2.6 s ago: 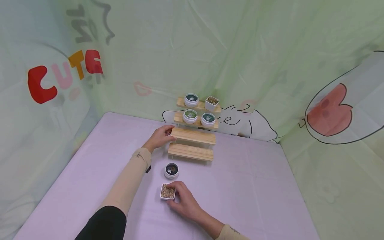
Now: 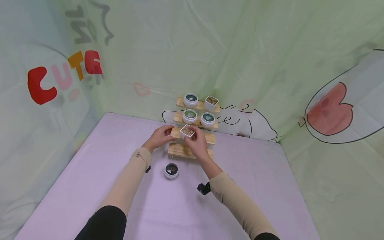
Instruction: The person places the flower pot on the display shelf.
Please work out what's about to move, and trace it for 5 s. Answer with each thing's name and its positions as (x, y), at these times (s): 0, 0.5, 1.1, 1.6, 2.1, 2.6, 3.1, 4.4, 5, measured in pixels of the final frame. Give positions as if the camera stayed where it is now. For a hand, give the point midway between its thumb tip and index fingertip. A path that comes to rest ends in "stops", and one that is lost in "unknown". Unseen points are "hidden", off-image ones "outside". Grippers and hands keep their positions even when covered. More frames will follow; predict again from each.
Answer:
right hand: (196, 132) (195, 131) (195, 132) (195, 133) (197, 138) (194, 149) (185, 164) (180, 173) (184, 170)

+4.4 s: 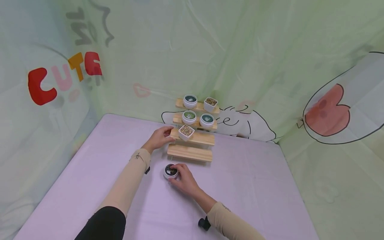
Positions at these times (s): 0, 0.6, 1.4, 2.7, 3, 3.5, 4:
round white pot with dark succulent: (171, 171) (175, 168) (193, 152) (203, 138) stops
right hand: (179, 174) (183, 171) (200, 154) (210, 139) (210, 139) (210, 137) (211, 135)

